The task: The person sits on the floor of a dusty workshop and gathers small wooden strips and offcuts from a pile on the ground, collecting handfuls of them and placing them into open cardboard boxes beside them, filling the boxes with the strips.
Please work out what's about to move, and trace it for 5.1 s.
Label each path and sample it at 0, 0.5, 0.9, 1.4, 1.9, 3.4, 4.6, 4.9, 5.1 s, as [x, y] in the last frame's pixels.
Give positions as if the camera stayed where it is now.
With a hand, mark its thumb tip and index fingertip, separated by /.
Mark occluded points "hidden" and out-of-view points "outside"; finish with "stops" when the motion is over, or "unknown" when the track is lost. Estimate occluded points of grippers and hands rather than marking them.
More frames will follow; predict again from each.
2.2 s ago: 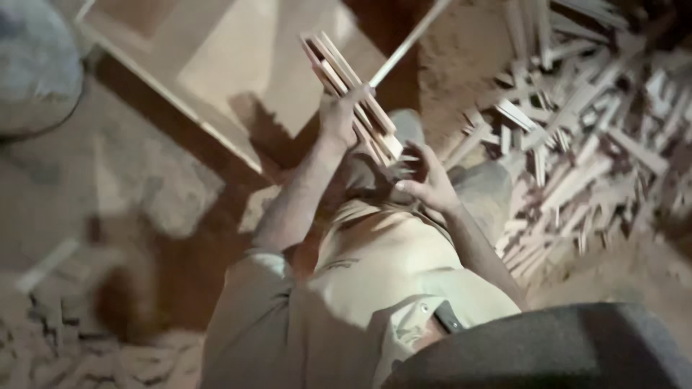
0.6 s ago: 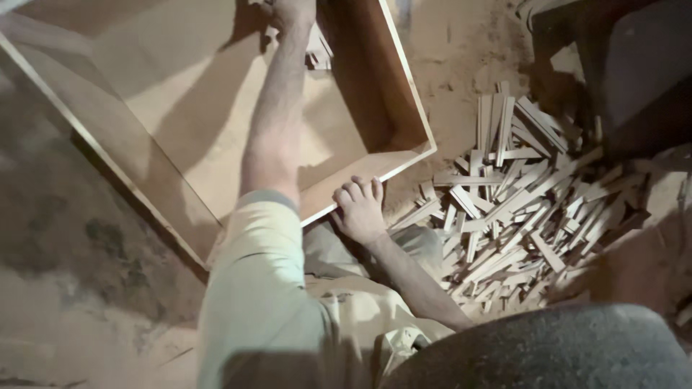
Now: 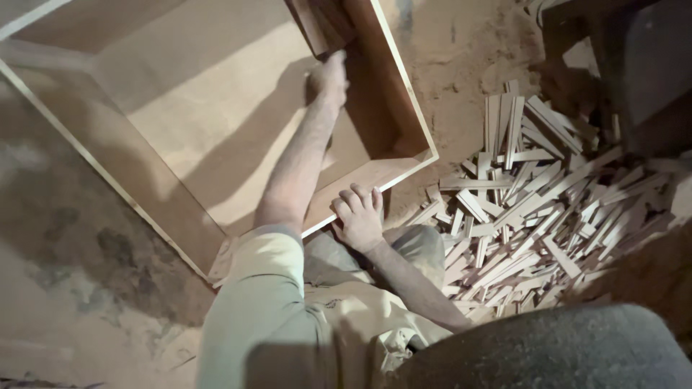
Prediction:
large bundle of wooden strips: hidden hidden hidden hidden hidden [576, 185] [504, 235] [511, 230] [515, 236]
left hand: [336, 43]/[320, 55] [300, 27]/[277, 11] [349, 133]/[353, 113] [374, 218]/[371, 207] [411, 210]/[402, 189] [579, 201]/[593, 150] [517, 230]/[509, 201] [520, 234]/[514, 229] [521, 243]/[518, 233]
right hand: [334, 216]/[335, 203] [321, 225]/[328, 197] [426, 263]/[433, 260] [405, 307]/[400, 318] [429, 297]/[419, 300] [577, 211]/[575, 211] [543, 236]/[546, 241] [524, 232]/[524, 227] [524, 244]/[527, 230]

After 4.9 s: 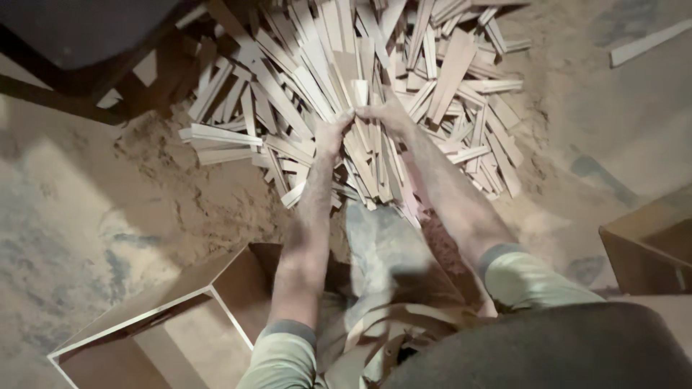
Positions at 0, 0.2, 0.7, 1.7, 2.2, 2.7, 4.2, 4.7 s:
large bundle of wooden strips: [355, 108] [361, 105] [366, 151] [433, 247] [418, 229] [369, 164] [400, 228] [395, 247]
left hand: [359, 99]/[359, 95] [368, 102]/[362, 94] [381, 170]/[379, 167] [430, 339]/[426, 285] [422, 316]/[409, 277] [377, 185]/[355, 154] [417, 305]/[348, 245] [382, 287]/[352, 228]
right hand: [348, 105]/[362, 75] [362, 107]/[362, 75] [395, 180]/[387, 128] [449, 293]/[423, 252] [446, 282]/[423, 250] [379, 187]/[367, 179] [430, 288]/[409, 238] [432, 312]/[405, 235]

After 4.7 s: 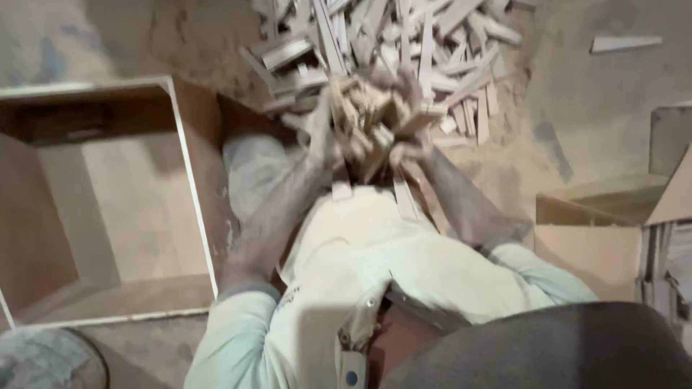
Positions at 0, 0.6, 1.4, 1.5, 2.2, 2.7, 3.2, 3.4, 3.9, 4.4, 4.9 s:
large bundle of wooden strips: [370, 124] [369, 128] [361, 84] [329, 93] hidden hidden [112, 166] stops
handful of wooden strips: hidden hidden hidden hidden hidden [291, 114] [298, 115] [298, 52] [358, 25] [349, 36] [314, 73]
left hand: [351, 134]/[340, 80] [369, 164]/[331, 83] [365, 105]/[343, 83] [321, 110]/[296, 87] unknown
right hand: [391, 165]/[396, 74] [388, 162]/[390, 110] [376, 119]/[387, 116] [340, 125]/[343, 101] [222, 140]/[207, 109] [366, 130]/[363, 101] outside outside [364, 45]/[358, 9] [352, 52]/[348, 24] [323, 77]/[316, 39]

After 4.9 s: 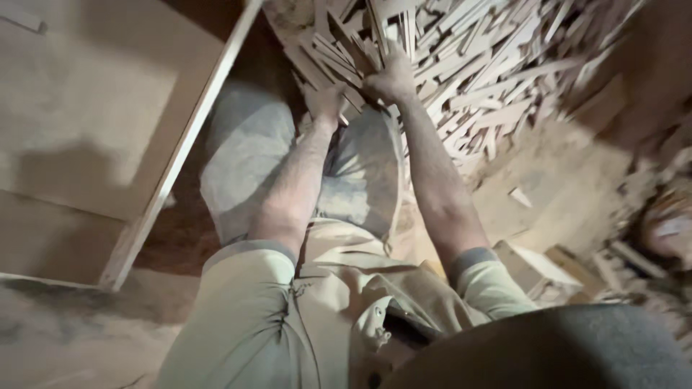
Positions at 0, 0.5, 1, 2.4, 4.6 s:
handful of wooden strips: [357, 65] [358, 59] [371, 133] outside outside
left hand: [346, 73]/[331, 67] [367, 57]/[371, 64] [379, 144]/[378, 127] outside outside
right hand: [362, 76]/[383, 35] [364, 81]/[367, 35] [371, 158]/[371, 150] [97, 97]/[59, 30] unknown

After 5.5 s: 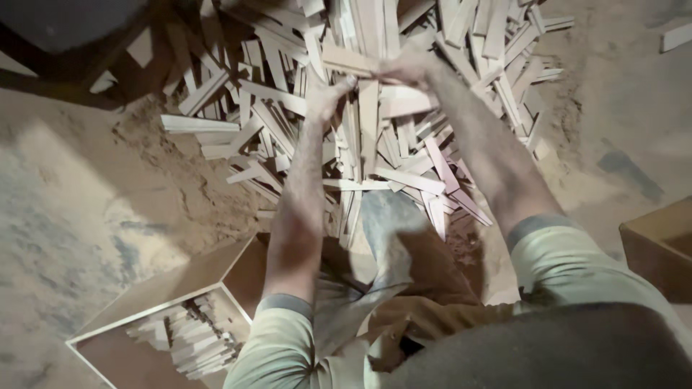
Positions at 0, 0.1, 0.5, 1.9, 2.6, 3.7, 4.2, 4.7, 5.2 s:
bundle of long wooden strips: [362, 92] [363, 96] [369, 156] [398, 223] [440, 272] [427, 276] [411, 258] [413, 261] [373, 260]
left hand: [361, 64]/[325, 34] [363, 73]/[333, 43] [367, 152]/[347, 120] [388, 196]/[347, 171] [442, 339]/[395, 251] [383, 285]/[390, 212] [425, 272]/[372, 214] [412, 262]/[369, 202] [402, 226]/[369, 188]
right hand: [362, 74]/[376, 62] [367, 86]/[378, 72] [388, 135]/[382, 140] [397, 201]/[389, 194] [450, 264]/[439, 225] [449, 279]/[424, 218] [424, 256]/[420, 186] [419, 238]/[408, 196] [406, 227]/[389, 200]

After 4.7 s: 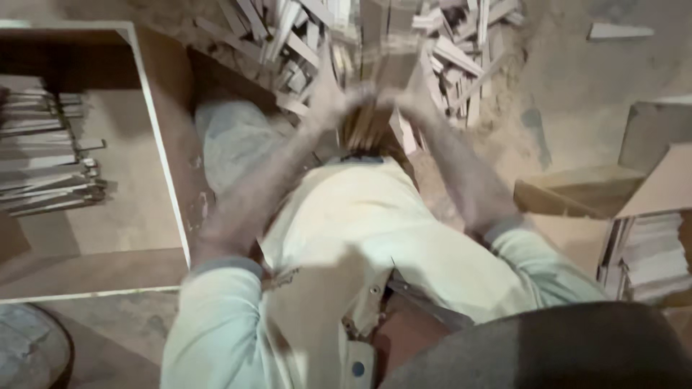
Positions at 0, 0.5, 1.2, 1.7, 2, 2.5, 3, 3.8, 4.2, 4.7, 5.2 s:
bundle of long wooden strips: [373, 86] [354, 50] [210, 95] [108, 127] [47, 146] stops
loose bunch of wooden strips: hidden hidden hidden hidden [352, 28] [421, 44] [380, 40] [353, 6] [318, 15] [316, 13] outside
left hand: [372, 85]/[343, 32] [365, 74]/[339, 42] unknown
right hand: [377, 89]/[380, 50] [365, 85]/[356, 58] [106, 127]/[72, 95] [382, 72]/[388, 60] [345, 29]/[363, 33] [398, 61]/[423, 37] [375, 63]/[399, 39] [337, 8]/[357, 9] [340, 12]/[353, 11] [325, 3]/[330, 10] outside

